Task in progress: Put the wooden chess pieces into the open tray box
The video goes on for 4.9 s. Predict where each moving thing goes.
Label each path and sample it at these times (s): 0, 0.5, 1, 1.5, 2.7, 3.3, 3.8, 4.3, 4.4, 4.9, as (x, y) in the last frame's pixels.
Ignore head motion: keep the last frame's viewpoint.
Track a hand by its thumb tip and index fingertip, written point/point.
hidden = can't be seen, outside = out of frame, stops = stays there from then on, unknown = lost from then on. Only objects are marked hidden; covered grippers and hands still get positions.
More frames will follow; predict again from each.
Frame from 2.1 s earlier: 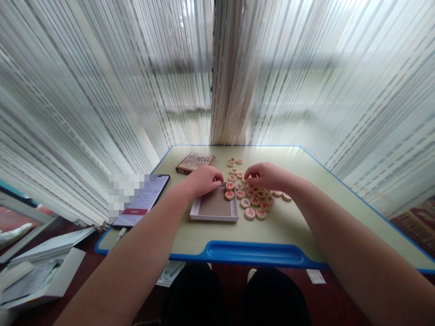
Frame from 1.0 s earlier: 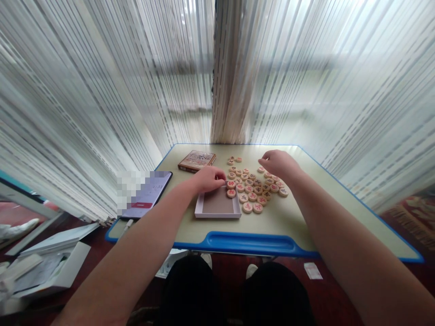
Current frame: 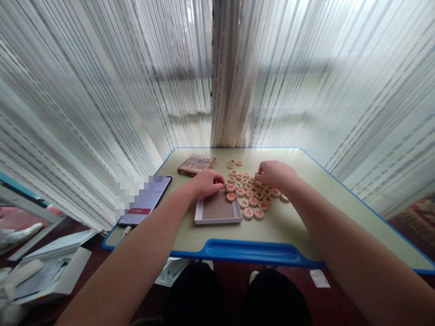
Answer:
round wooden chess piece: (258, 180) (229, 190) stops
left hand: (222, 185)/(224, 186) (219, 180)/(224, 180) (219, 180)/(224, 181) (221, 180)/(225, 180) (222, 178)/(230, 177) (220, 178)/(229, 173) (226, 177)/(232, 171) (221, 178)/(225, 175) stops
right hand: (256, 176)/(260, 175) (231, 191)/(227, 185) (228, 192)/(229, 191) (228, 191)/(230, 191) (281, 174)/(276, 175) (279, 193)/(275, 192) (276, 188)/(277, 187) (266, 172)/(269, 167) (250, 179)/(252, 171) (235, 182)/(238, 184)

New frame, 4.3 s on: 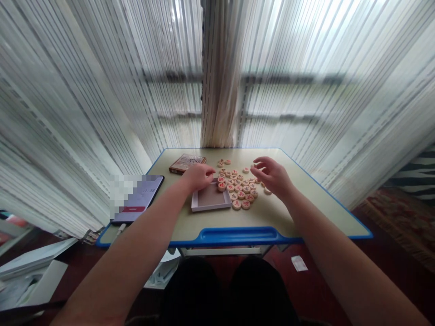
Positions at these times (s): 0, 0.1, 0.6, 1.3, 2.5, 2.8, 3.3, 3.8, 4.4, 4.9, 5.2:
round wooden chess piece: (222, 186) (222, 186) (222, 186) (220, 194) hidden hidden (212, 203) hidden hidden (210, 201) (212, 200)
left hand: (212, 175)/(215, 173) (212, 176)/(215, 174) (212, 176)/(213, 175) (210, 174)/(213, 175) (208, 174)/(205, 179) stops
right hand: (251, 169)/(253, 165) (238, 174)/(240, 168) (224, 178)/(227, 180) (216, 196)/(217, 197) (207, 199)/(201, 199) (209, 199)/(204, 203) (209, 201)/(209, 203) (211, 203)/(214, 203) (212, 201)/(206, 200) (211, 199)/(210, 202) (210, 200)/(211, 203)

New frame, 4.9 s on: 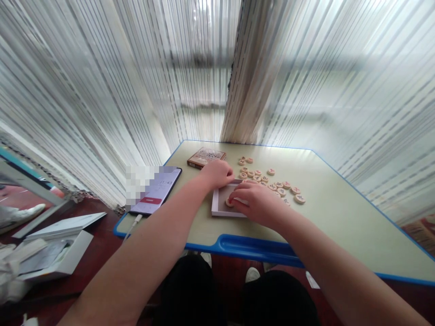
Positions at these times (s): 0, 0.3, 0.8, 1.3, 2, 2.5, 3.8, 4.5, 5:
round wooden chess piece: (230, 203) (233, 202) (232, 203) (237, 205) (243, 207) (244, 203) (248, 203) stops
left hand: (233, 175)/(230, 178) (234, 175)/(228, 178) (233, 175)/(228, 179) (233, 175)/(228, 180) (233, 175)/(227, 181) (232, 176)/(227, 180) (242, 180)/(233, 179) (232, 182)/(237, 183) (229, 182)/(235, 183)
right hand: (232, 201)/(230, 204) (231, 203)/(231, 205) (232, 202)/(234, 203) (236, 204)/(237, 204) (254, 200)/(242, 212) (245, 203)/(243, 208) (256, 182)/(253, 184) (268, 171)/(261, 172) (256, 192)/(255, 190)

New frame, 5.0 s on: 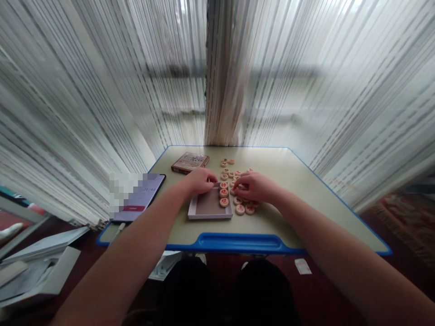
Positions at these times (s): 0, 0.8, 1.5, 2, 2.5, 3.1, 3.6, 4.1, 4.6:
round wooden chess piece: hidden hidden hidden (233, 179) (228, 177) (228, 176) (222, 181) (215, 189) (216, 188)
left hand: (210, 183)/(217, 183) (218, 181)/(222, 179) (213, 176)/(223, 170) (215, 178)/(219, 172) (228, 183)/(229, 171) (229, 182)/(229, 174) (224, 184)/(223, 181) (216, 190)/(211, 189) (214, 193)/(214, 187)
right hand: (235, 190)/(234, 189) (234, 191)/(233, 189) (234, 193)/(234, 191) (230, 179)/(233, 177) (229, 176)/(235, 176) (229, 179)/(237, 176) (233, 182)/(234, 183) (247, 197)/(241, 195) (243, 196)/(235, 190)

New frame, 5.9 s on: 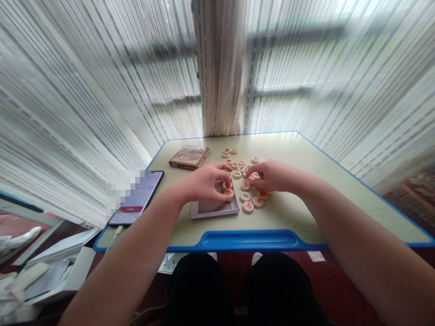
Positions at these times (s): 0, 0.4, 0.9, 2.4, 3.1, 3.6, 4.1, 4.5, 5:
open white tray box: (214, 201) (214, 201) (214, 201) (214, 201) (214, 201) (214, 201) (214, 201) (214, 191) (215, 188)
round wooden chess piece: hidden hidden hidden (235, 167) (216, 188) (220, 203) (222, 200) (222, 193) (224, 192)
left hand: (232, 197)/(229, 193) (233, 197)/(230, 195) (226, 181)/(227, 182) (234, 177)/(232, 169) (214, 193)/(215, 188) (216, 210)/(215, 203) (219, 207)/(214, 199) (222, 200)/(219, 193) (221, 198)/(221, 193)
right hand: (252, 180)/(247, 178) (253, 181)/(247, 179) (255, 183)/(254, 183) (235, 172)/(237, 171) (236, 173)/(239, 177) (235, 174)/(238, 177) (241, 217)/(226, 163) (232, 209)/(224, 166) (232, 206)/(224, 168)

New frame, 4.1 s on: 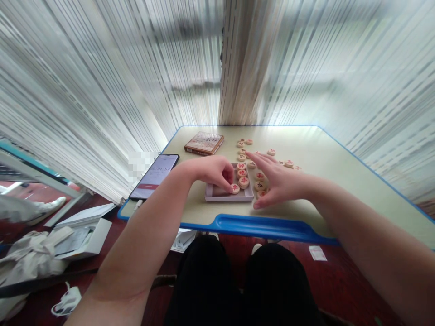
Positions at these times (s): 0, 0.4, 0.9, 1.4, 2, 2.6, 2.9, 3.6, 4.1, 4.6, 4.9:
open white tray box: (229, 184) (229, 178) (230, 175) stops
round wooden chess piece: (242, 174) (243, 170) (244, 168) stops
round wooden chess piece: (244, 181) (243, 176) (244, 174) stops
round wooden chess piece: (235, 188) (235, 181) (237, 181) (239, 180) (241, 180) stops
left hand: (234, 193)/(228, 186) (237, 187)/(233, 181) (236, 185)/(235, 181) (236, 182)/(237, 179) (239, 181)/(236, 180) (239, 181)/(238, 181) (238, 181)/(238, 182) (231, 156)/(234, 152) (231, 157)/(229, 156) stops
right hand: (255, 205)/(243, 151) (246, 197)/(239, 155) (246, 194)/(239, 157) (245, 192)/(239, 157) (244, 192)/(238, 158) (244, 192)/(239, 159) (244, 192)/(238, 160) (271, 152)/(267, 156) (260, 156)/(257, 158) stops

